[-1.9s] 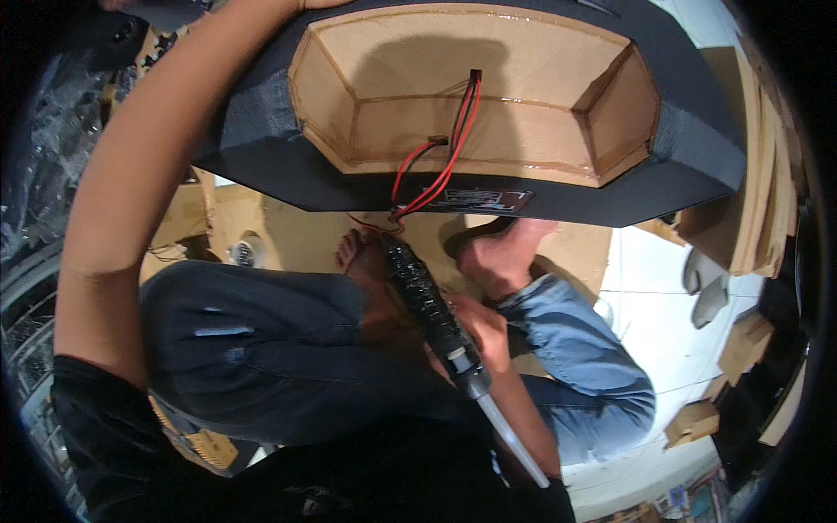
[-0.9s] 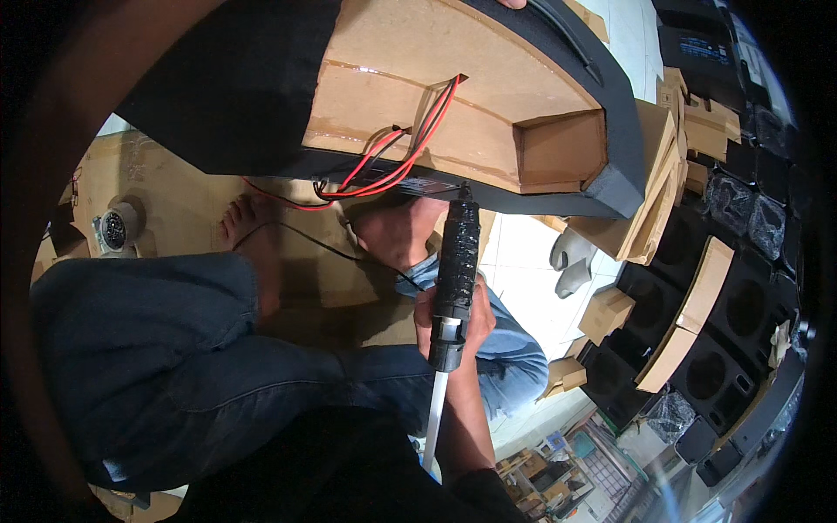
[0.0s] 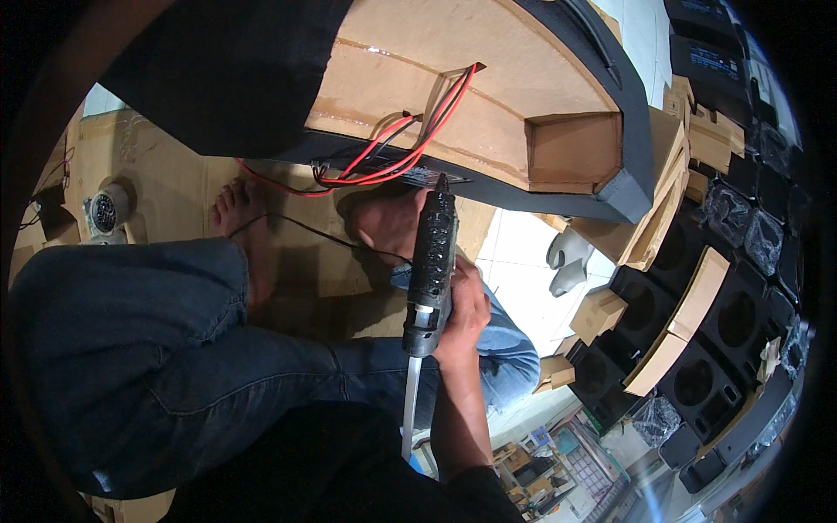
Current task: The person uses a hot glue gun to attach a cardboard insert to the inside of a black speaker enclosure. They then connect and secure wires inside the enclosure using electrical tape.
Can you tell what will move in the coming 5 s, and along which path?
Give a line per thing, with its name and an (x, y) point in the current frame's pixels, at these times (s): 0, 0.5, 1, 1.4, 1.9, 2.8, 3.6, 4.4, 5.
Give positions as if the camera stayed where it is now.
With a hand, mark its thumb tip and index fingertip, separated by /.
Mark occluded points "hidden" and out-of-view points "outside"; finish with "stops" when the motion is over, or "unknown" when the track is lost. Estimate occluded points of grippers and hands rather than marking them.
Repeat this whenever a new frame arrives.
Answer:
black speaker enclosure: (412, 81) (412, 81) (406, 74) (421, 74) (419, 69) (409, 52) (429, 67) (439, 53) (408, 96)
black hot glue gun: (432, 268) (413, 277) (399, 284) (341, 301) (320, 311) (344, 303) (409, 284) (474, 403) outside
left hand: outside outside outside outside outside outside outside (518, 11)/outside (450, 108)/(458, 36)
right hand: (421, 290)/(438, 260) (410, 292)/(423, 269) (397, 296)/(410, 273) (351, 323)/(362, 288) (337, 344)/(338, 297) (348, 341)/(355, 293) (347, 334)/(362, 296) (402, 439)/(417, 392) outside

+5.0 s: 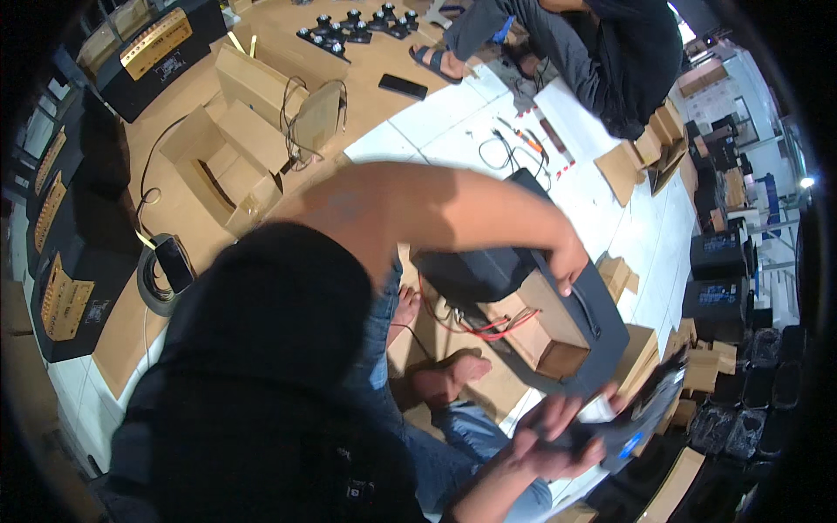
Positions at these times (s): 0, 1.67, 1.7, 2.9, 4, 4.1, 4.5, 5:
black speaker enclosure: (530, 294) (542, 279) (542, 279) (542, 279) (535, 288) (535, 282) (534, 283) (527, 285)
black hot glue gun: (638, 418) (226, 184) (228, 185) hidden hidden hidden hidden hidden
red and black power wire with yellow plug: (490, 335) (490, 335) (490, 335) (490, 335) (466, 323) (461, 318) (473, 327) (507, 328)
left hand: (561, 293)/(565, 274) (213, 195)/(221, 207) (216, 194)/(223, 207) (485, 264)/(516, 241) (428, 361)/(432, 341) (428, 366)/(430, 347) (445, 393)/(441, 379) (489, 331)/(497, 324)
right hand: (598, 439)/(619, 380) (456, 205)/(442, 203) (458, 206)/(444, 204) (535, 330)/(535, 336) (607, 339)/(620, 346) (609, 336)/(622, 344) (610, 334)/(622, 342) (595, 352)/(601, 352)

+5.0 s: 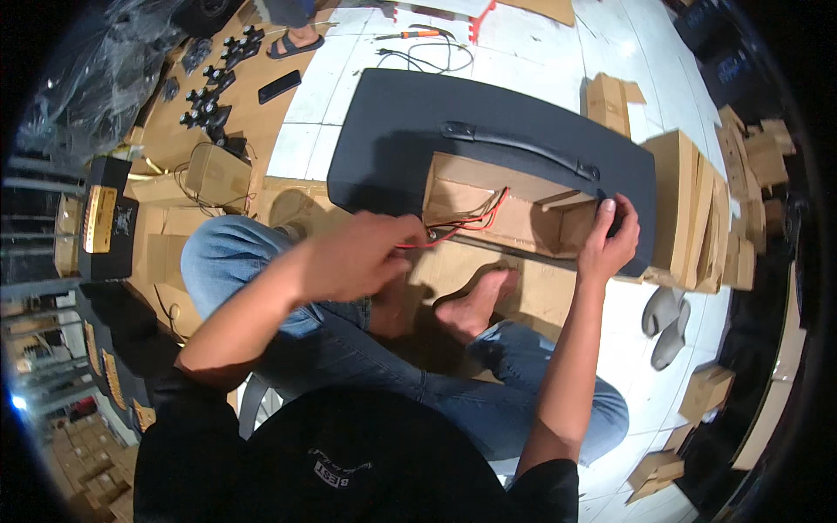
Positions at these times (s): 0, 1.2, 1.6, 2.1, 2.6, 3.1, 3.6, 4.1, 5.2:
thin black cable with white connector: hidden hidden hidden hidden hidden (217, 193) (188, 184) (234, 144) (472, 331)
red and black power wire with yellow plug: (438, 241) (380, 203) stops
left hand: (406, 260)/(416, 245) (200, 127)/(195, 109) (192, 248)/(189, 243) (215, 179)/(207, 192) (214, 169)/(222, 177) (203, 181)/(201, 184) (159, 170)/(164, 172) (188, 119)/(200, 115) (448, 340)/(442, 322)
right hand: (605, 200)/(617, 196) (435, 325)/(438, 308) (431, 329)/(430, 309) (428, 334)/(429, 313) (431, 336)/(432, 317) (434, 334)/(435, 318) (430, 336)/(433, 316) (378, 323)/(386, 285) (494, 323)/(494, 323)

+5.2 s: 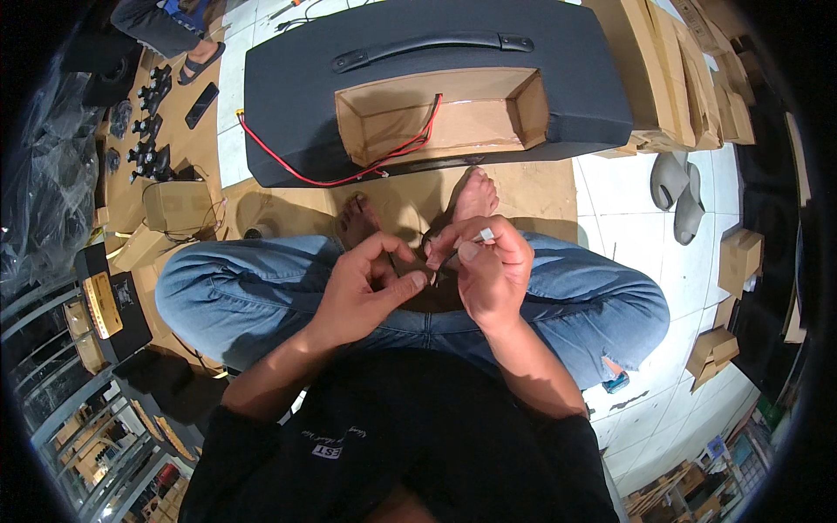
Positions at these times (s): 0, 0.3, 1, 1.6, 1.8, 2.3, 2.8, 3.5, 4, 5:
thin black cable with white connector: (438, 261) (423, 229) (435, 269) (401, 230) (407, 286) (406, 252) (404, 242) (403, 214) (355, 215) (352, 212)
orange glue tube: hidden hidden hidden hidden hidden (603, 308) (596, 294) (537, 194) (408, 199) (405, 199)
left hand: (418, 280)/(406, 262) (430, 277)/(435, 249) (423, 265)/(442, 279) (400, 228)/(406, 242) (398, 214)/(405, 227) (414, 208)/(426, 197) (380, 234)/(393, 226) (406, 226)/(417, 218) (356, 228)/(360, 213) (354, 231)/(356, 207)
right hand: (456, 245)/(455, 245) (442, 264)/(446, 260) (453, 262)/(439, 227) (523, 250)/(524, 230) (704, 302)/(709, 290) (609, 310)/(605, 310) (601, 282)/(598, 286) (512, 227)/(554, 195) (392, 230)/(427, 196) (388, 214)/(421, 196)

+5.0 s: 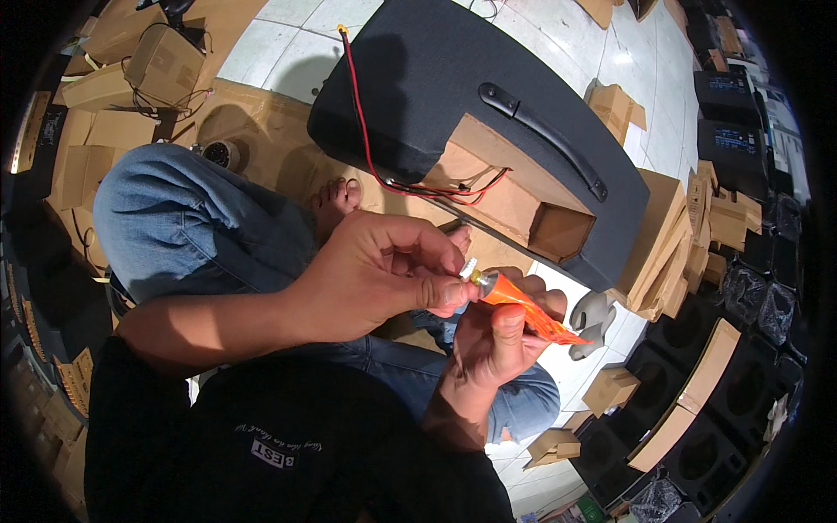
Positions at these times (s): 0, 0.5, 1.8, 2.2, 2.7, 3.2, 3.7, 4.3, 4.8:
black speaker enclosure: (477, 137) (477, 137) (477, 137) (477, 137) (477, 137) (477, 137) (499, 133) (490, 178) (468, 198)
thin black cable with white connector: (458, 276) (458, 276) (352, 256) (384, 273) (425, 275) (539, 315) (629, 411) (741, 388) (689, 237)
orange glue tube: (521, 305) (524, 310) (619, 443) (497, 387) hidden hidden hidden hidden hidden
left hand: (457, 299)/(459, 271) (455, 298)/(458, 271) (366, 183)/(383, 179) (414, 221)/(431, 202) (428, 284)/(438, 256) (537, 325)/(546, 304) (545, 63)/(524, 37) (532, 131)/(500, 100) (505, 207)/(490, 164)
right hand: (512, 316)/(523, 303) (503, 315)/(529, 300) (619, 424)/(616, 419) (498, 387)/(491, 389) (505, 414)/(503, 417) (527, 341)/(527, 317) (623, 421)/(628, 407) (729, 402)/(750, 391) (688, 233)/(690, 226)

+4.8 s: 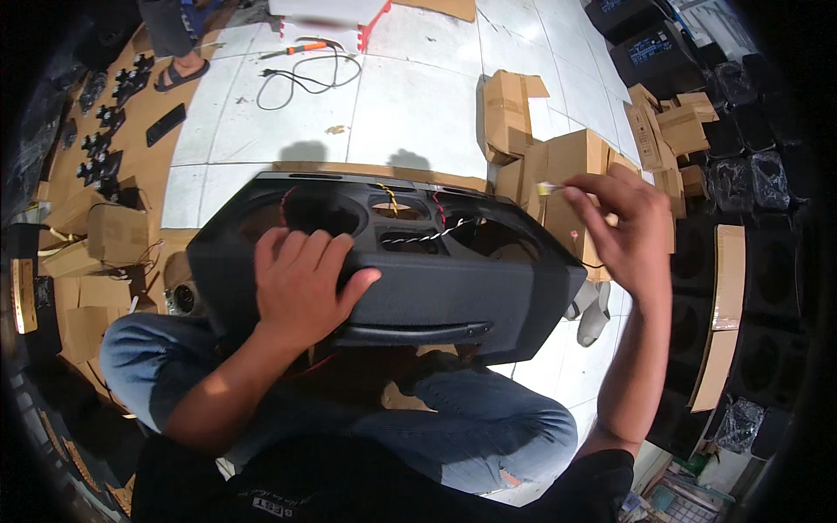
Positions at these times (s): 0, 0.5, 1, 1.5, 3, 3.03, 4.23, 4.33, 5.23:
black speaker enclosure: (386, 261) (390, 292) (395, 314) (385, 327) (385, 329) (388, 330) (409, 328) (396, 328) (397, 317)
thin black cable with white connector: (582, 203) (482, 193) (503, 203) (498, 223) (490, 231) (490, 230) (498, 227) (477, 215) (507, 216)
left hand: (375, 275)/(347, 245) (355, 339)/(319, 299) (328, 336)/(307, 294) (267, 326)/(268, 313) (266, 327)/(265, 319) (267, 328)/(267, 320) (370, 329)/(356, 287) (363, 326)/(359, 293) (342, 306)/(350, 292)
right hand: (577, 199)/(578, 189) (487, 212)/(485, 208) (475, 264)/(475, 262) (465, 281)/(469, 277) (463, 287)/(468, 289) (464, 288)/(469, 289) (491, 292)/(485, 287) (477, 267)/(465, 260) (493, 154)/(485, 156)

